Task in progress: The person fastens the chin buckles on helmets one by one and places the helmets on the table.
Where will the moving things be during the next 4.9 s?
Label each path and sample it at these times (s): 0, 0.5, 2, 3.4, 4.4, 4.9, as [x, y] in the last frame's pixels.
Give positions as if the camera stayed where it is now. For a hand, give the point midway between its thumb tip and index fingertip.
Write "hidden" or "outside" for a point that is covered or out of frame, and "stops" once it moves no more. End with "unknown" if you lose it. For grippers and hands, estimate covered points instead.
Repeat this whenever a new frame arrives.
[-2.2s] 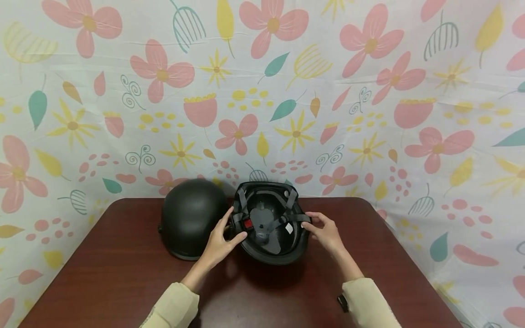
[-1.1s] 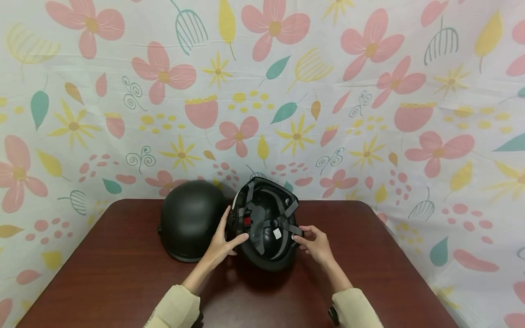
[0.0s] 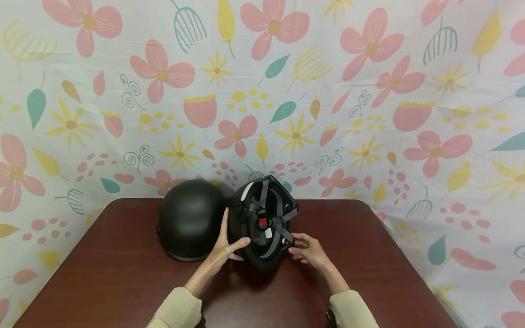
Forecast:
black helmet: [262, 222] [263, 224] [259, 225] [250, 228] stops
left hand: [247, 222] [250, 222] [251, 225] [243, 219] [237, 214] [238, 213]
right hand: [299, 242] [299, 246] [262, 208] [270, 207] [287, 206] [289, 204]

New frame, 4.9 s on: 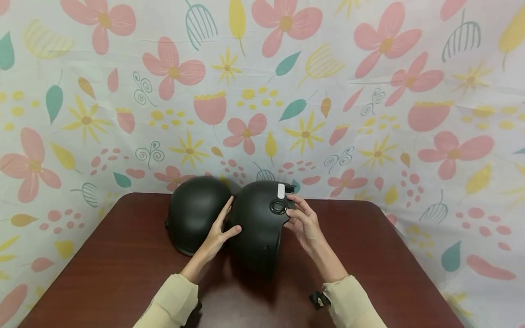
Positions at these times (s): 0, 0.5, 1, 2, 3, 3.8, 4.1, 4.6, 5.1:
black helmet: [259, 227] [261, 227] [261, 225] [263, 224] [262, 224] [267, 224] [269, 225] [272, 228] [275, 229]

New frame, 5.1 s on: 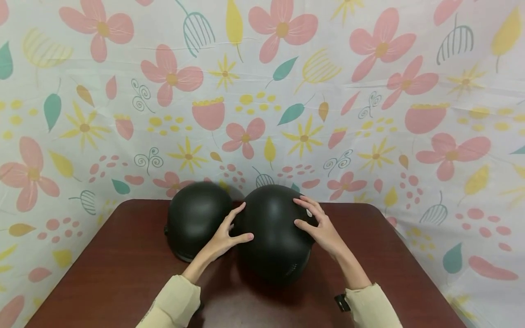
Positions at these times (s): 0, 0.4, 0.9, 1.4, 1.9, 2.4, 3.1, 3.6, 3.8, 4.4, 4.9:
black helmet: [275, 233] [276, 235] [281, 241] [283, 245] [285, 246] [288, 246] [291, 245] [289, 243] stops
left hand: [257, 219] [258, 221] [260, 229] [263, 233] [270, 236] [274, 234] [281, 233] [281, 232] [282, 231] [284, 229] [280, 226]
right hand: [303, 210] [304, 212] [306, 215] [307, 217] [309, 220] [313, 219] [321, 221] [321, 220] [321, 220] [323, 216] [319, 211]

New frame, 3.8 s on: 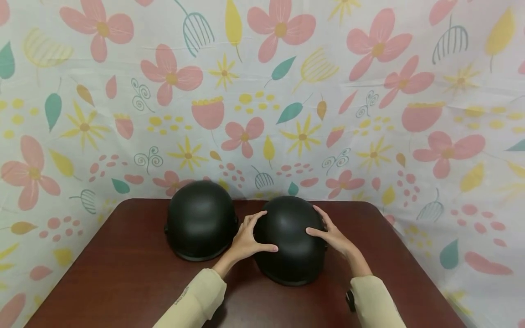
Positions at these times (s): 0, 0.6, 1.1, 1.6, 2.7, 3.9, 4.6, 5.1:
left hand: [281, 229] [282, 227] [279, 224] [257, 215] [197, 203] [187, 210] [187, 212] [184, 214]
right hand: [320, 218] [321, 214] [317, 209] [292, 199] [238, 199] [219, 205] stops

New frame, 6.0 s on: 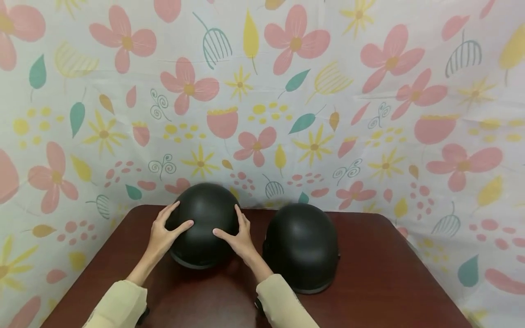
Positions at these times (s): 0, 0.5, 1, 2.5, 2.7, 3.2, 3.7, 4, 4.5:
black helmet: [203, 226] [200, 222] [203, 221] [210, 218] [212, 217] stops
left hand: [194, 211] [198, 207] [198, 207] [202, 210] [201, 210] [202, 211] [210, 212] [212, 214] [208, 225]
right hand: [234, 215] [235, 218] [239, 218] [242, 202] [245, 204] [250, 211] [248, 200] [242, 202] [239, 212]

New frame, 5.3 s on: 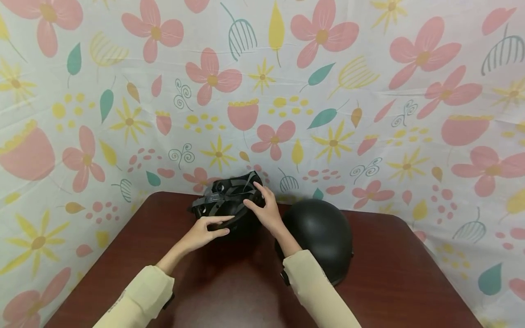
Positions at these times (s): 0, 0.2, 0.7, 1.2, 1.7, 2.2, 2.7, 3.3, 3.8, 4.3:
black helmet: [229, 208] [231, 208] [230, 209] [232, 210] [230, 215] [230, 222] [231, 220] stops
left hand: [240, 223] [242, 226] [241, 232] [227, 224] [200, 205] [194, 203] [193, 206] [199, 208] stops
right hand: [259, 191] [262, 194] [267, 203] [273, 205] [273, 207] [274, 208] [271, 204] [237, 209] [212, 219] [202, 225]

